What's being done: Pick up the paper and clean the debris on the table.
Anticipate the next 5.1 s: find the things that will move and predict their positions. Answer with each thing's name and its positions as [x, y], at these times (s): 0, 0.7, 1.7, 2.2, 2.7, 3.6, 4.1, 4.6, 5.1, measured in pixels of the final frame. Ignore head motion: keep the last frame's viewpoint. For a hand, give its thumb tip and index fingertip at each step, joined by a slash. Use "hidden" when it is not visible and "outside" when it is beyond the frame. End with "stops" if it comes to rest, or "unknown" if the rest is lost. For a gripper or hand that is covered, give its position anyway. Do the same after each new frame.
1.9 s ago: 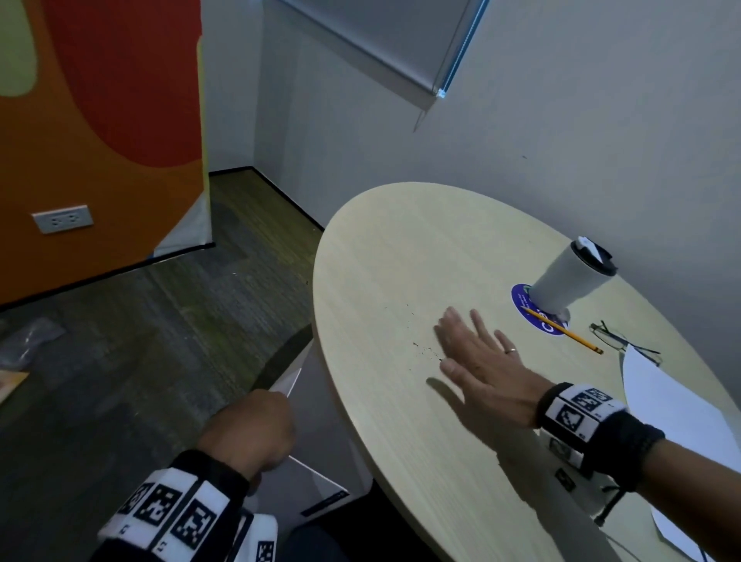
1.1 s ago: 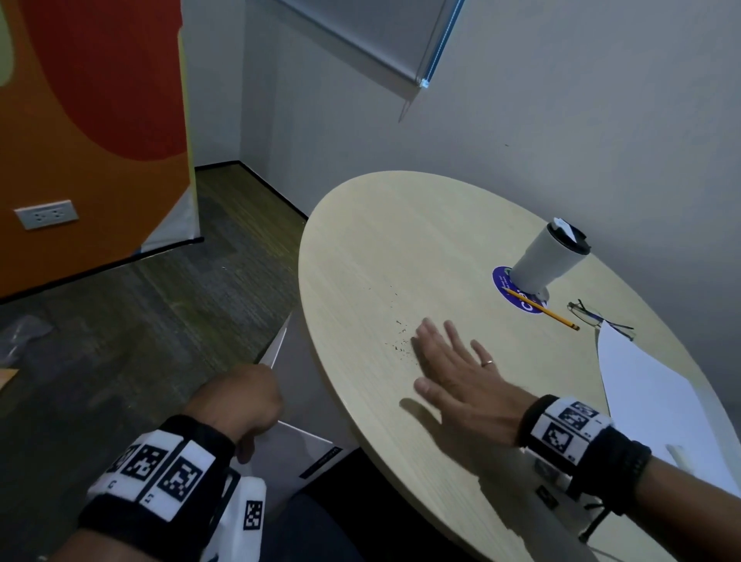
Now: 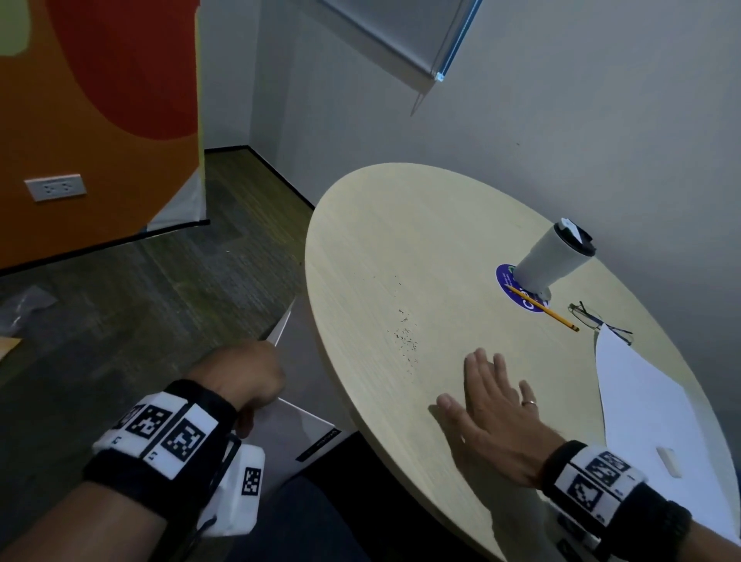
white plastic waste bin: [301, 400] [301, 408] [293, 419] [301, 412] stops
dark eraser crumbs: [406, 338] [406, 338] [406, 338] [406, 338] [404, 316] [354, 352] [341, 356] [356, 328] [356, 328]
left hand: [261, 371]/[258, 388] [258, 378]/[253, 394] [263, 380]/[255, 388] [257, 376]/[243, 381] [258, 375]/[251, 380] [260, 375]/[256, 380] stops
right hand: [441, 400]/[468, 351] [338, 443]/[368, 360] [277, 484]/[296, 374] [331, 438]/[355, 345] [358, 394]/[371, 326] [363, 380]/[384, 317] [330, 399]/[358, 326] [316, 451]/[329, 351] [322, 451]/[316, 358]

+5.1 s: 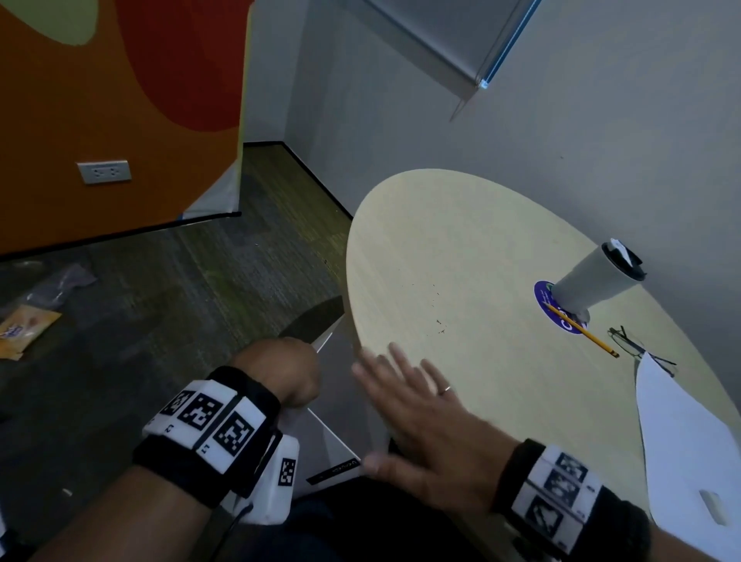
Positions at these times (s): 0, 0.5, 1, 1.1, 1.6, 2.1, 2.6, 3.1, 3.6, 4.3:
white plastic waste bin: [336, 415] [342, 411] [342, 411] [341, 410] [344, 410] [345, 411] [347, 408] [345, 406] [347, 407] [337, 387]
dark eraser crumbs: [440, 327] [440, 327] [440, 327] [440, 327] [440, 327] [391, 331] [394, 342] [394, 342] [394, 342] [398, 347]
right hand: [364, 461]/[357, 364] [421, 375]/[418, 317] [419, 321]/[434, 281] [427, 308]/[448, 287] [414, 345]/[418, 291] [398, 343]/[389, 290] [401, 298]/[397, 256] [378, 274]/[394, 244] [364, 301]/[380, 259] [393, 314]/[393, 267]

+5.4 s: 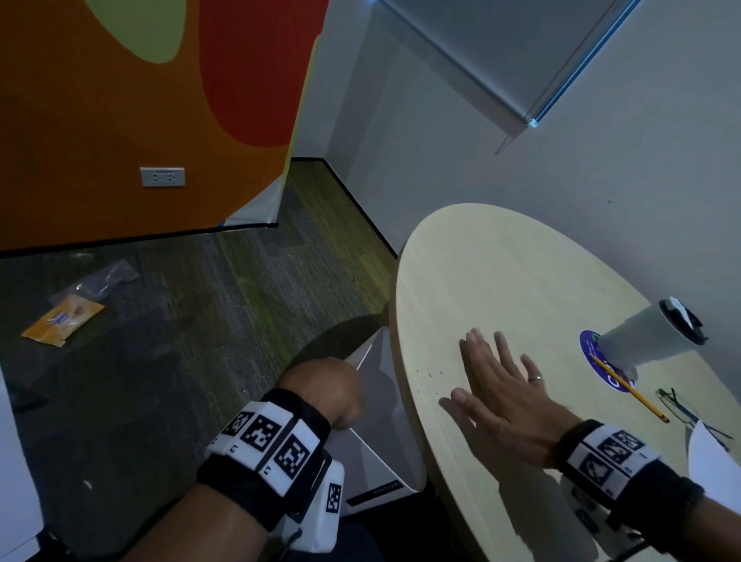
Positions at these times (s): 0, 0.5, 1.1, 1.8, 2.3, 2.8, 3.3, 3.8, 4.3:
white plastic waste bin: [377, 426] [378, 432] [377, 435] [372, 448] [375, 448] [381, 451] [367, 443] [370, 432] [370, 366]
dark eraser crumbs: [431, 375] [420, 398] hidden hidden hidden hidden hidden hidden hidden
left hand: [338, 396]/[333, 400] [341, 397]/[334, 402] [341, 396]/[336, 397] [338, 404]/[332, 405] [335, 406]/[330, 406] [337, 415]/[334, 411] [339, 410]/[334, 415] [345, 395]/[336, 405] [340, 368]/[337, 384]
right hand: [458, 395]/[466, 333] [428, 429]/[431, 346] [453, 429]/[450, 354] [413, 550]/[404, 454] [566, 413]/[584, 393] [529, 402]/[543, 371] outside/[397, 454] [400, 496]/[385, 391] [406, 378]/[409, 315]

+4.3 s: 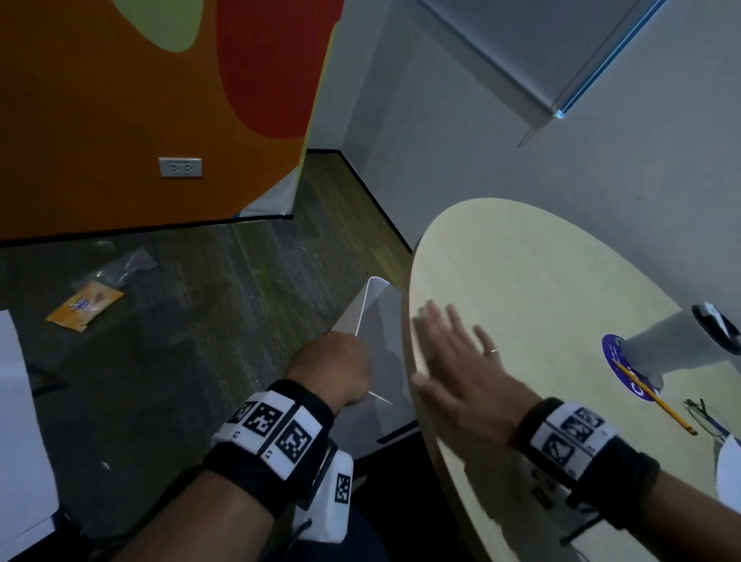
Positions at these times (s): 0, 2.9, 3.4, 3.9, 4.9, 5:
white plastic waste bin: [380, 365] hidden [356, 428] stops
white sheet of paper: [729, 473] [729, 473] [729, 473] outside outside outside

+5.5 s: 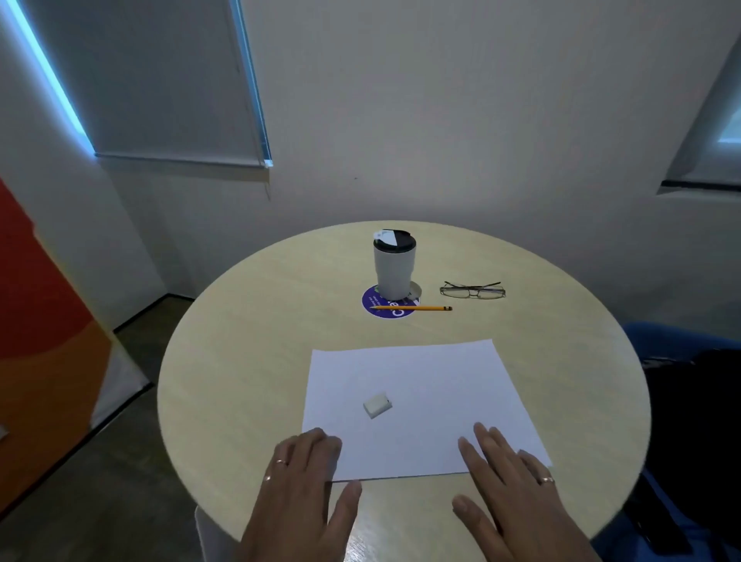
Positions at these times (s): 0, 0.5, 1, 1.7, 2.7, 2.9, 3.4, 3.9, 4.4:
small white eraser: [377, 404] [377, 404] [379, 408] [407, 330] [401, 328] stops
left hand: [355, 494]/[344, 457] [349, 477]/[335, 434] [340, 450]/[331, 428] [344, 483]/[329, 437] [345, 474]/[328, 435] [344, 479]/[329, 440] [435, 394]/[435, 360] [408, 440]/[412, 392] [356, 442]/[365, 397]
right hand: [457, 496]/[458, 463] [449, 509]/[456, 455] [384, 386]/[386, 393] [407, 332]/[409, 327] [344, 411]/[370, 354] [351, 387]/[390, 344] [392, 420]/[440, 371] [400, 415]/[444, 378] [404, 409]/[442, 380]

